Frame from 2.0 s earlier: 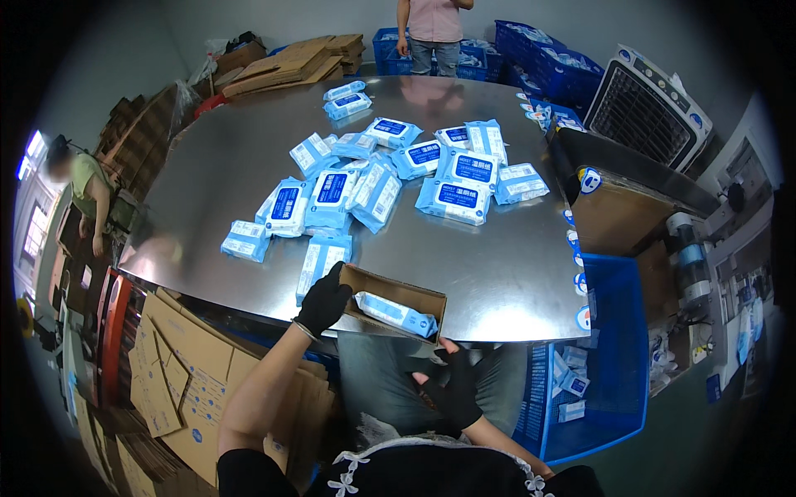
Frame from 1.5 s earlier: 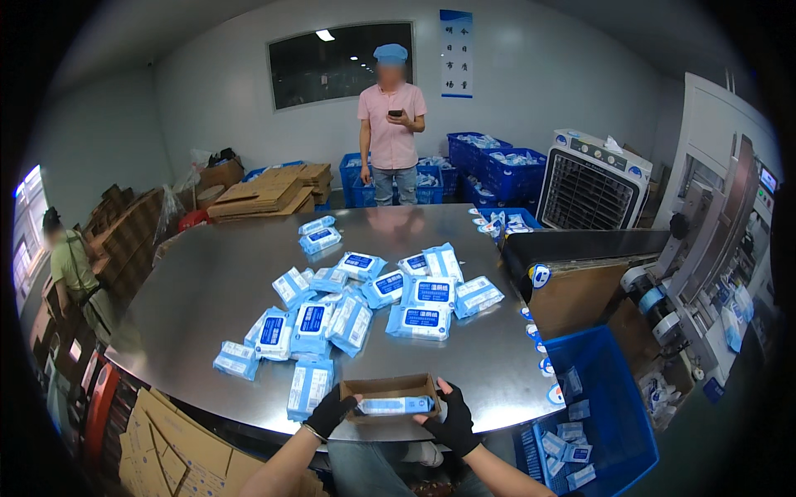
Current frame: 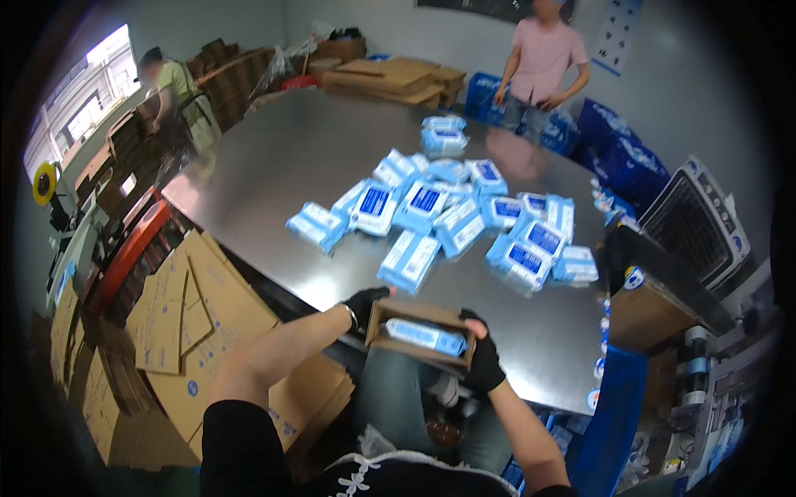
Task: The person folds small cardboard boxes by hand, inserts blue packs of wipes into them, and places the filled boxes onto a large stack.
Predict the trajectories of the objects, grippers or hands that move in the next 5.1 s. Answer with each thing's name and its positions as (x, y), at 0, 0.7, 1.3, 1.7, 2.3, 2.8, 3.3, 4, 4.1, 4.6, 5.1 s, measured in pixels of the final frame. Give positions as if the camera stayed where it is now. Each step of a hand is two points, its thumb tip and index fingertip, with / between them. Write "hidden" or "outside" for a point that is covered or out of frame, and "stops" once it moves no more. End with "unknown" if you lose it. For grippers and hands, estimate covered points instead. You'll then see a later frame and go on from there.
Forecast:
small brown cardboard box: (420, 335) (424, 345) (443, 336) (436, 312) (472, 316) (354, 274) (348, 255) (356, 283) (362, 281) (371, 279) (371, 279)
blue pack of wipes: (424, 337) (430, 356) (446, 342) (439, 314) (473, 325) (356, 280) (343, 253) hidden hidden hidden hidden
small brown cardboard box: hidden hidden hidden hidden (75, 233) (75, 233) (75, 233) (75, 233) (73, 240) (96, 199) (50, 220)
left hand: (392, 288)/(399, 303) (420, 312)/(414, 322) (424, 307)/(423, 317) (401, 270)/(412, 290) (441, 274)/(453, 288) (309, 250)/(325, 251) (316, 257)/(329, 263) (103, 267)/(91, 229) (112, 278)/(109, 241) (65, 262)/(64, 238) (39, 270)/(36, 250)
right hand: (455, 343)/(459, 317) (472, 348)/(466, 332) (498, 314)/(471, 314) (445, 345)/(485, 306) (469, 351)/(519, 311) (372, 305)/(397, 250) (363, 227)/(362, 207) (347, 246)/(353, 218) (343, 258)/(345, 231) (457, 284)/(461, 274) (455, 311)/(456, 302)

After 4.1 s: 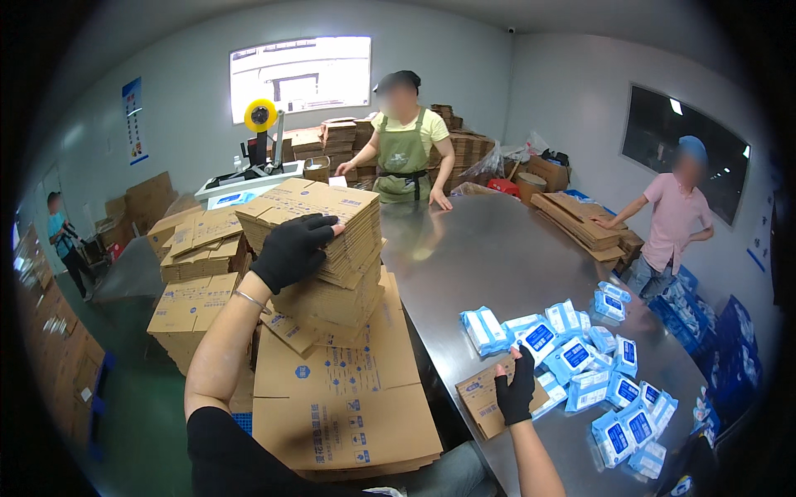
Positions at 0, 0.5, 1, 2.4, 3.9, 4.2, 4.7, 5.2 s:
small brown cardboard box: (310, 203) (348, 191) (314, 176) (583, 483) (572, 484) (566, 482) (568, 486) (567, 495)
left hand: (321, 256)/(342, 231) (285, 207)/(298, 191) (269, 193)/(280, 179) (572, 475)/(567, 466) (606, 472)/(610, 459) (584, 487)/(601, 465) (578, 485)/(601, 457) outside/(580, 482)
right hand: (501, 368)/(515, 350) (562, 432)/(569, 426) (545, 452)/(550, 446) outside (622, 475)/(623, 467) (613, 474)/(613, 469) (593, 483)/(607, 480) (582, 486)/(583, 481)

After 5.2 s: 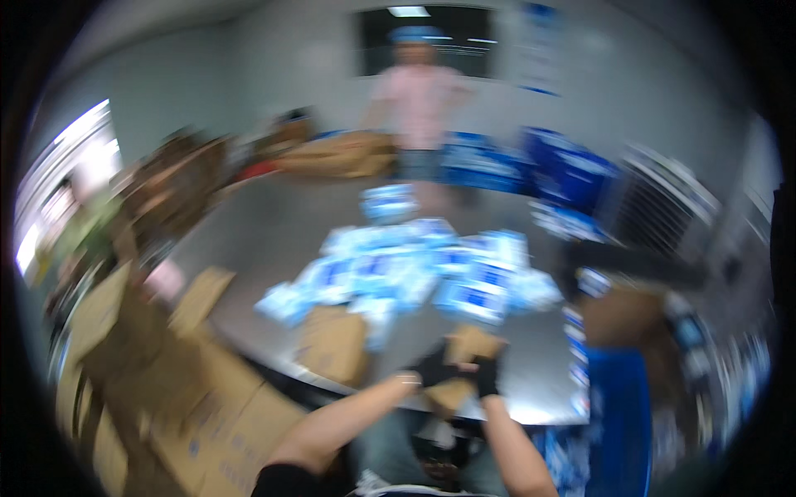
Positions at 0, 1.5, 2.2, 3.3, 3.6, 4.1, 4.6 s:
small brown cardboard box: (463, 367) (465, 352) (430, 320) (430, 366) (428, 368) (440, 368) (470, 374)
blue pack of wipes: (474, 299) (474, 299) (474, 299) (474, 299) (452, 298) (469, 332) (500, 309)
left hand: (471, 372)/(462, 349) (478, 362)/(473, 348) (457, 333)/(451, 329) (399, 346)/(400, 339) (399, 350)/(398, 337) (417, 342)/(412, 326) (451, 344)/(444, 323)
right hand: (472, 348)/(471, 343) (479, 339)/(488, 328) (475, 349)/(483, 329) (458, 335)/(458, 328) (456, 304)/(469, 287) (482, 345)/(494, 326) (502, 335)/(519, 310)

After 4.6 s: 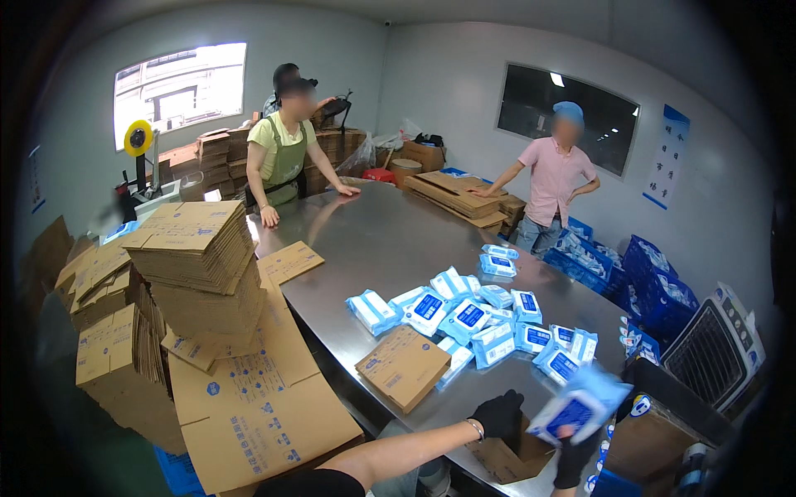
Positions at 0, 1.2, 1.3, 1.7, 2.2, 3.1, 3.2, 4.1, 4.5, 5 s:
small brown cardboard box: (403, 368) (403, 368) (403, 368) (404, 366) (399, 363) (377, 351) (367, 327) stops
blue pack of wipes: hidden hidden hidden hidden (410, 367) (381, 356) (373, 324) stops
small brown cardboard box: (515, 452) (501, 420) (485, 410) (446, 397) (441, 411) (405, 379) (395, 345) stops
blue pack of wipes: (578, 408) (504, 422) (485, 409) (451, 394) (442, 412) (405, 379) (397, 339) stops
left hand: (517, 419)/(520, 399) (475, 428)/(467, 410) (466, 424)/(451, 408) (409, 351)/(387, 330) (389, 329)/(376, 340) (381, 325)/(369, 337) (381, 336)/(371, 338) (326, 314)/(317, 311) (206, 258)/(214, 242) (202, 288)/(204, 280)
right hand: (567, 431)/(588, 415) (533, 419)/(528, 424) (514, 402)/(513, 399) (485, 379)/(485, 375) (480, 398)/(483, 390) (429, 386)/(438, 380) (409, 395)/(419, 392) (407, 380)/(401, 384) (424, 431)/(418, 431) (426, 439)/(416, 440)

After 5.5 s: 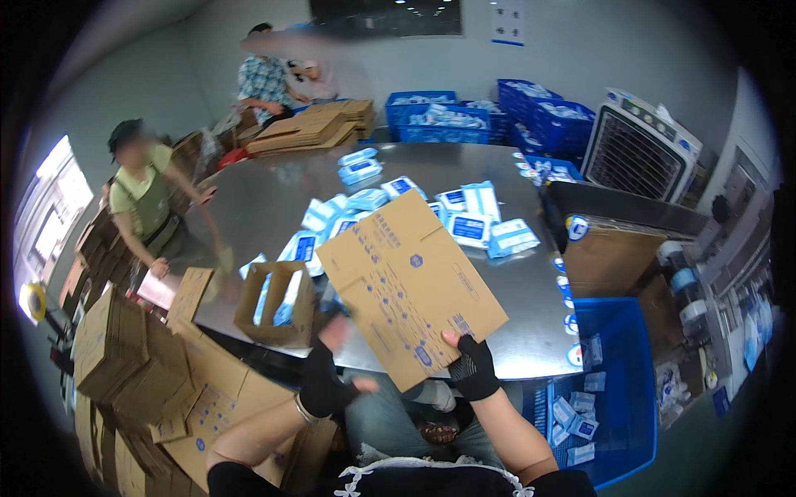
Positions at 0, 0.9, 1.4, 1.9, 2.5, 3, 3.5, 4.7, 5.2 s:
small brown cardboard box: (412, 288) (436, 337) (422, 345) (451, 341) (438, 315) (437, 323) (435, 325) (414, 331) (422, 321)
left hand: (378, 377)/(360, 331) (438, 301)/(449, 302) (415, 312)/(426, 305) (447, 321)/(440, 309) (453, 299)/(445, 288) (457, 301)/(444, 288) (449, 302)/(442, 280) (409, 324)/(409, 288) (412, 322)/(397, 295)
right hand: (444, 336)/(439, 313) (439, 322)/(432, 306) (424, 319)/(422, 307) (478, 310)/(475, 284) (478, 312)/(478, 292) (480, 307)/(475, 286) (466, 300)/(468, 280) (421, 310)/(445, 290) (402, 349)/(427, 335)

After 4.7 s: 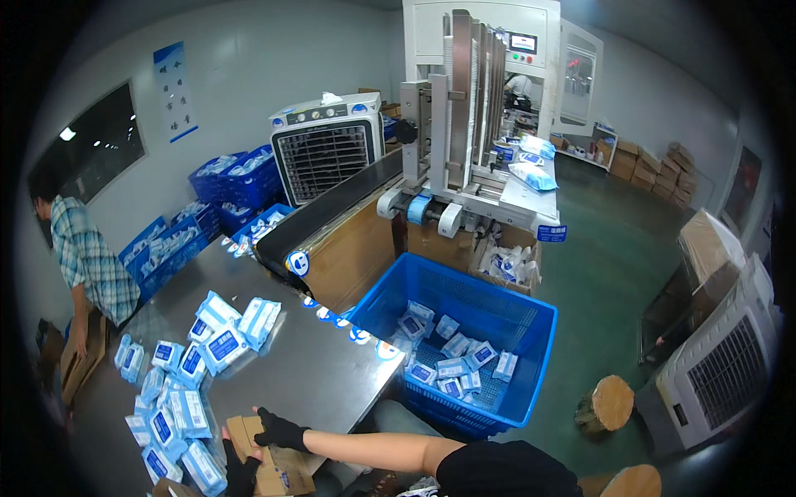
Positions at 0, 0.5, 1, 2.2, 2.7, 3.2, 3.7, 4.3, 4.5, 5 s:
small brown cardboard box: (267, 456) (264, 444) (271, 445) (270, 442) (272, 442) (274, 440) (264, 418) (267, 441) (271, 438) (284, 440)
blue pack of wipes: (224, 348) (224, 348) (224, 348) (224, 348) (224, 348) (224, 348) (224, 348) (224, 348) (231, 349) (222, 370)
left hand: (258, 456)/(230, 431) (259, 452)/(233, 442) (270, 444)/(248, 443) (283, 445)/(263, 437) (281, 443)/(260, 435) (270, 445)/(261, 439) (228, 438)/(238, 427) (237, 453)/(230, 440) (238, 446)/(229, 429) (246, 439)/(239, 423)
right hand: (254, 438)/(254, 406) (276, 476)/(279, 449) (289, 463)/(301, 433) (298, 465)/(297, 437) (286, 447)/(286, 428) (284, 446)/(290, 432) (289, 405)/(285, 403) (217, 369)/(212, 356) (243, 356)/(231, 325) (236, 382)/(223, 340)

